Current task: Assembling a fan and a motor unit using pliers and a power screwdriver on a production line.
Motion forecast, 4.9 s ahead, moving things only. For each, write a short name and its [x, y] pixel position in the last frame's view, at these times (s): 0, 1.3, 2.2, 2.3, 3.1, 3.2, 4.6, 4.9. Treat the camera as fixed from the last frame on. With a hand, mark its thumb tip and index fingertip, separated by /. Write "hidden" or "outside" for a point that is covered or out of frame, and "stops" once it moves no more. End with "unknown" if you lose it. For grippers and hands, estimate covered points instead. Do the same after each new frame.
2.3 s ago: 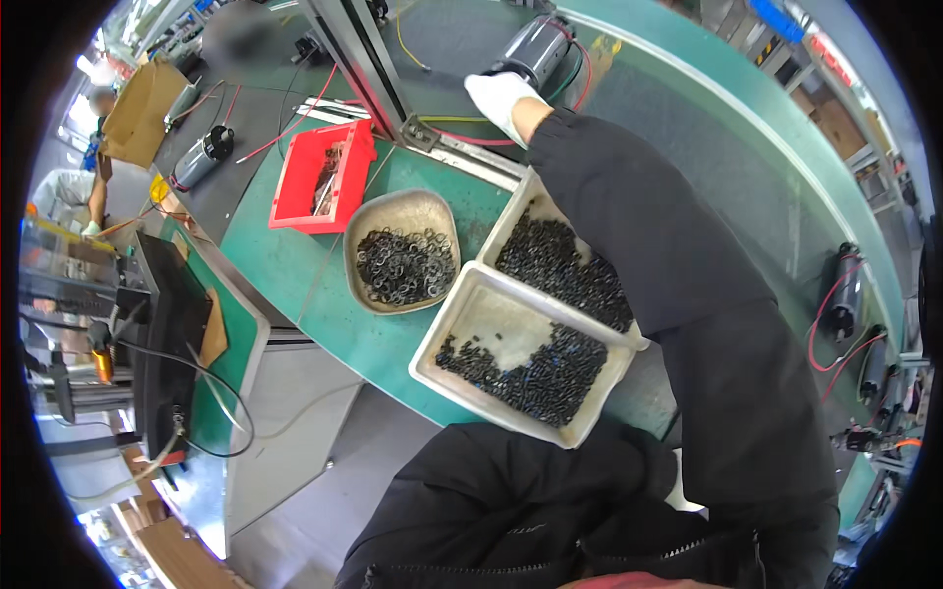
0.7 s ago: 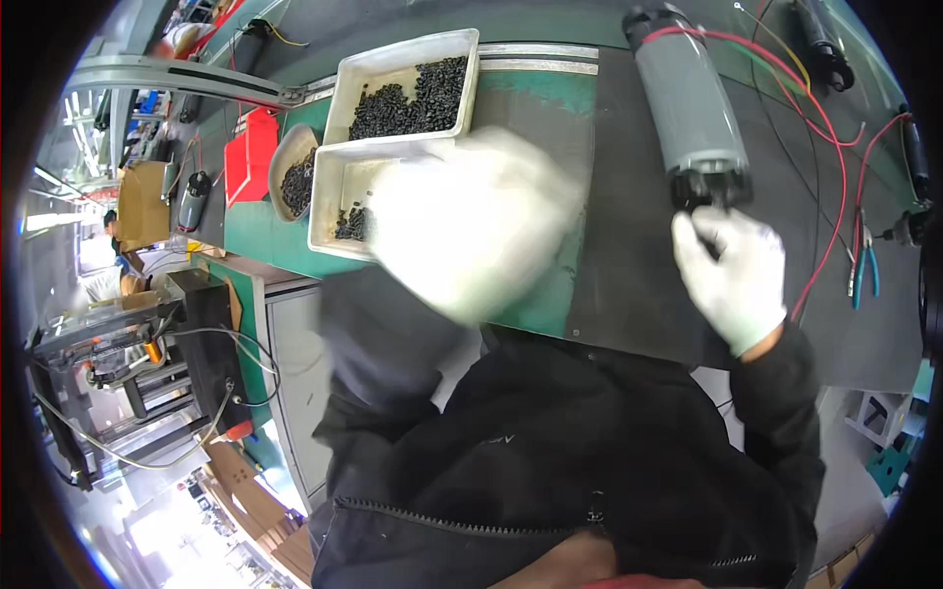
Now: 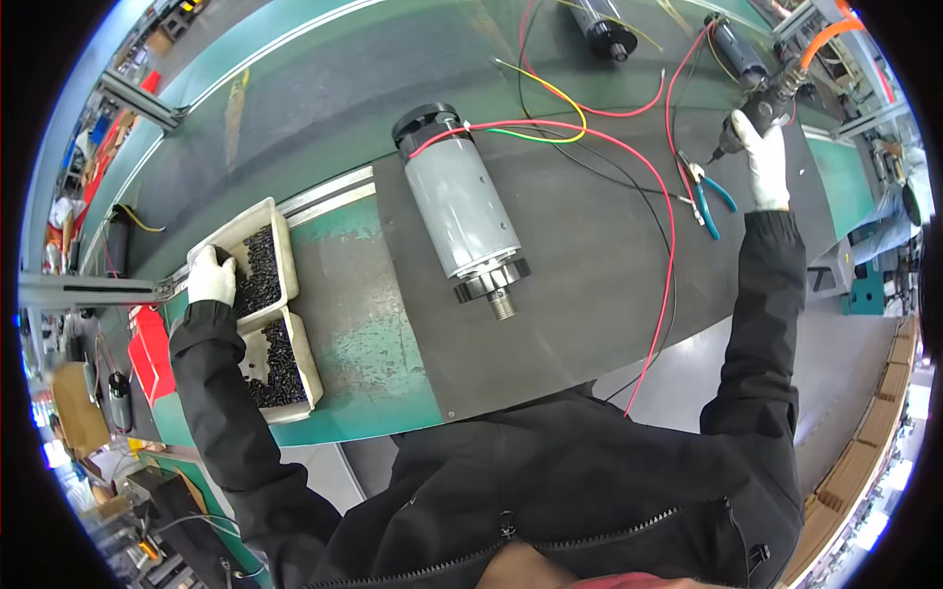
grey cylindrical motor with black fan and wires: [460, 203] [460, 203] [460, 203] [460, 203] [484, 232] [484, 231] [484, 206] [484, 206]
black power screwdriver: [756, 115] [640, 283] [618, 299] [621, 307] [609, 253] [597, 262] hidden hidden
left hand: [228, 260]/[219, 258] [498, 318]/[519, 315] [511, 312]/[527, 338] [505, 321]/[546, 337] [498, 304]/[513, 290] [497, 303]/[513, 290] [253, 367]/[243, 356] [460, 376]/[461, 334]
right hand: [733, 116]/[743, 94] [767, 275]/[700, 177] [723, 273]/[653, 194] [725, 273]/[655, 194] [687, 204]/[621, 146] [682, 207]/[617, 151] unknown

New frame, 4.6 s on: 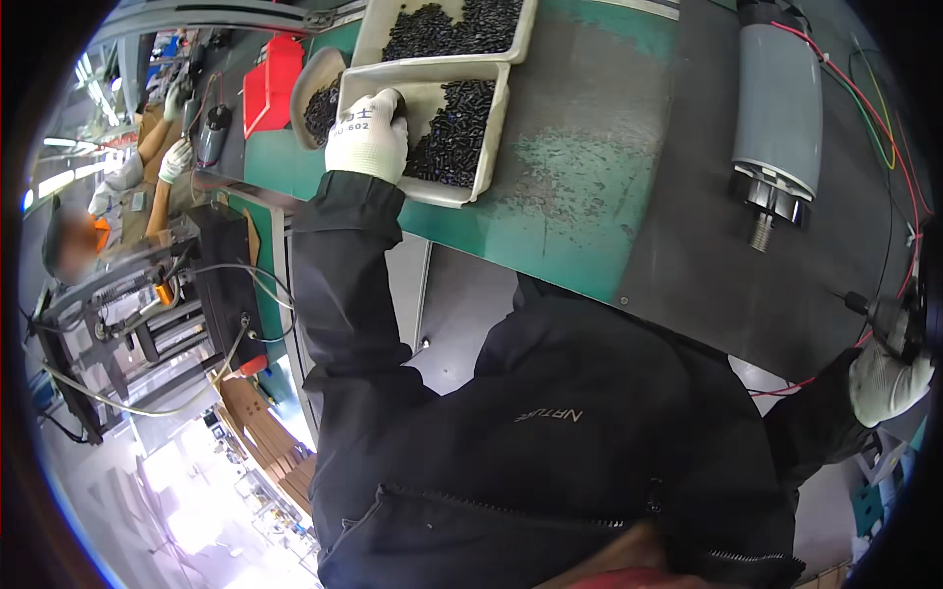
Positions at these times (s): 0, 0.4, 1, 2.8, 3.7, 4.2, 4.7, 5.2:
blue-handled pliers: hidden [910, 296] [910, 296] [910, 296] [912, 279] [913, 266] [881, 217] hidden
small black retaining ring: hidden hidden hidden hidden hidden hidden [854, 106] [868, 173]
left hand: [400, 121]/[393, 105] [735, 287]/[751, 237] [749, 239]/[763, 280] [334, 80]/[325, 71] [287, 87]/[285, 78] [752, 90]/[765, 40] [841, 97]/[836, 62] [794, 5]/outside

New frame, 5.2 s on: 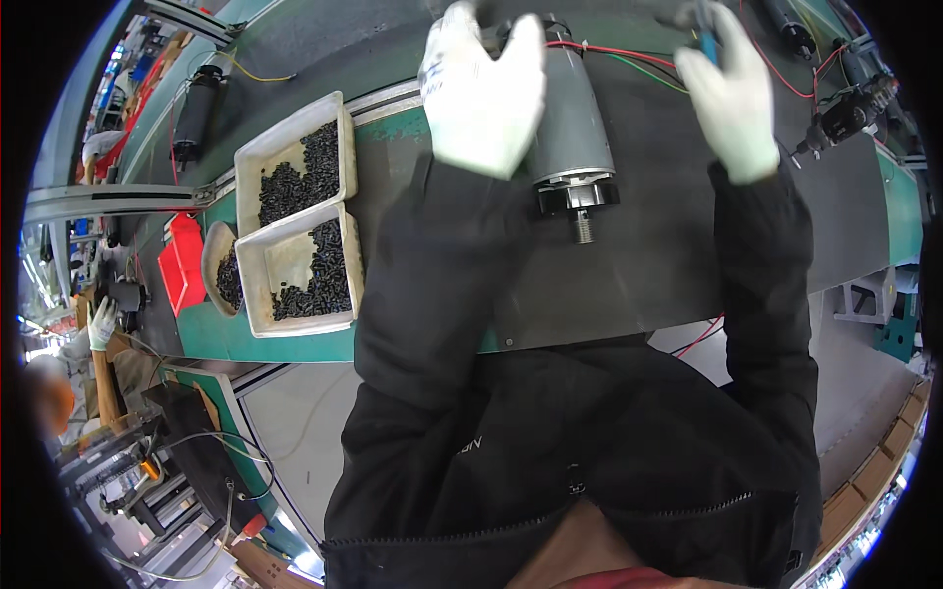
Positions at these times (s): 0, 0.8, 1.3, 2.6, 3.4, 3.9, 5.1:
grey cylindrical motor with black fan and wires: [564, 121] [631, 232] [650, 281] outside outside stops
grey cylindrical motor with black fan and wires: [196, 112] [196, 112] [196, 112] [196, 112] [185, 131] [199, 87] [565, 126]
blue-handled pliers: [703, 32] [785, 221] [791, 201] hidden hidden hidden [772, 203]
small black retaining ring: [627, 128] [674, 225] [665, 285] hidden hidden hidden hidden
left hand: [534, 31]/[496, 15] [680, 340]/[626, 95] [682, 393]/[683, 269] [616, 305]/[617, 284] [637, 315]/[659, 272] [650, 297]/[655, 270] [296, 163]/[285, 157]
right hand: [684, 59]/[677, 30] [819, 239]/[766, 140] [836, 186]/[782, 112] outside [201, 159]/[209, 151] [205, 82]/[234, 71] [612, 260]/[599, 245]

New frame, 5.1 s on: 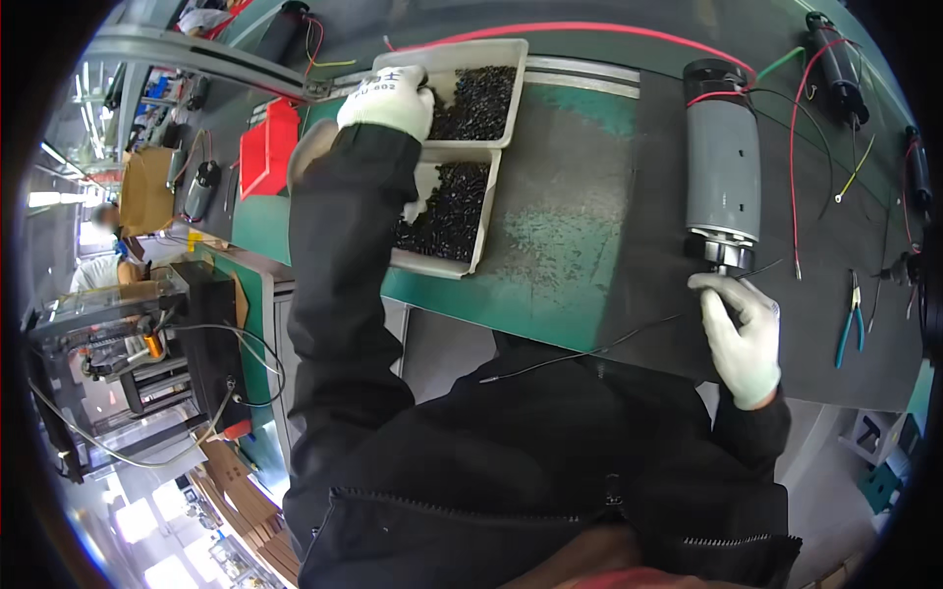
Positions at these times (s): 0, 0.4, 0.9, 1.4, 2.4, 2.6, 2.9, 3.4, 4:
black power screwdriver: [906, 269] [906, 269] [918, 259] [879, 335] [858, 348] [833, 347] [801, 345] [811, 342] [810, 327]
left hand: [439, 92]/[426, 83] [403, 84]/[395, 69] [389, 92]/[383, 78] [443, 70]/[430, 61] [723, 288]/[746, 294] [722, 301]/[738, 308] [715, 320]/[717, 330] [715, 315]/[720, 347] [703, 282]/[715, 303]

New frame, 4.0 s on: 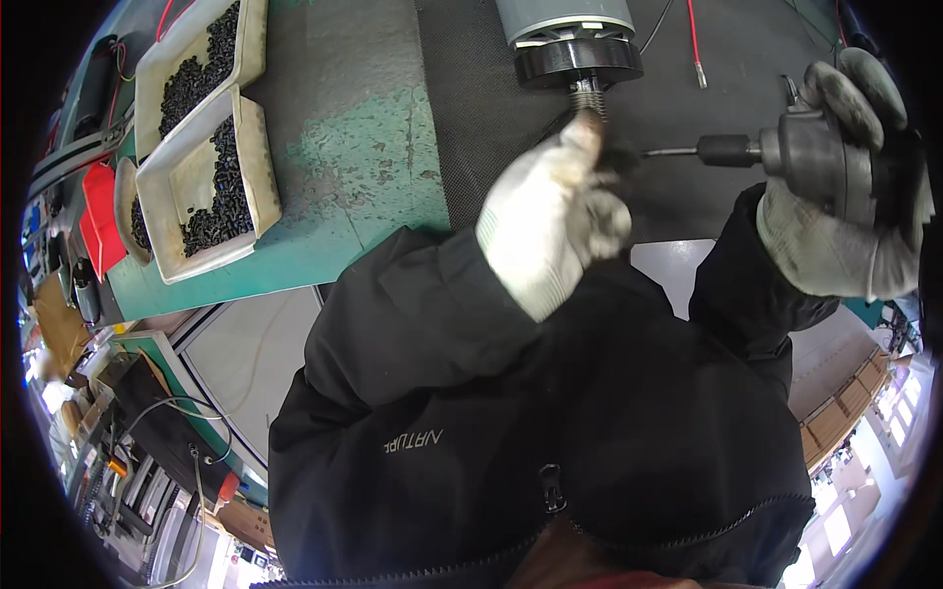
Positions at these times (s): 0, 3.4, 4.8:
black power screwdriver: [825, 162] [866, 157] [742, 74]
left hand: [591, 119]/[620, 145] [531, 150]/[582, 97] [572, 107]/[585, 105]

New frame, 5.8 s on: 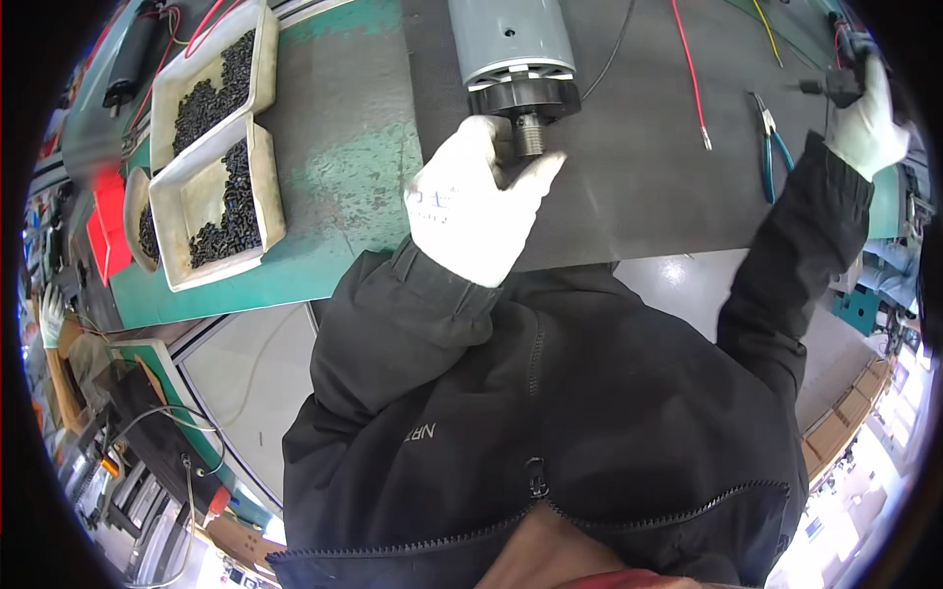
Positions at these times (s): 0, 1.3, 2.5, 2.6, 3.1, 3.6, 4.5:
grey cylindrical motor with black fan and wires: [511, 37] outside stops
blue-handled pliers: [771, 140] [769, 103] [796, 85] [782, 32] [717, 3] outside outside
small black retaining ring: hidden hidden hidden hidden [560, 7] [527, 17] outside
left hand: [552, 159]/[513, 132] [134, 209]/[133, 207] [115, 236]/[125, 225] [160, 195]/[179, 158] outside [493, 1]/[496, 11] outside

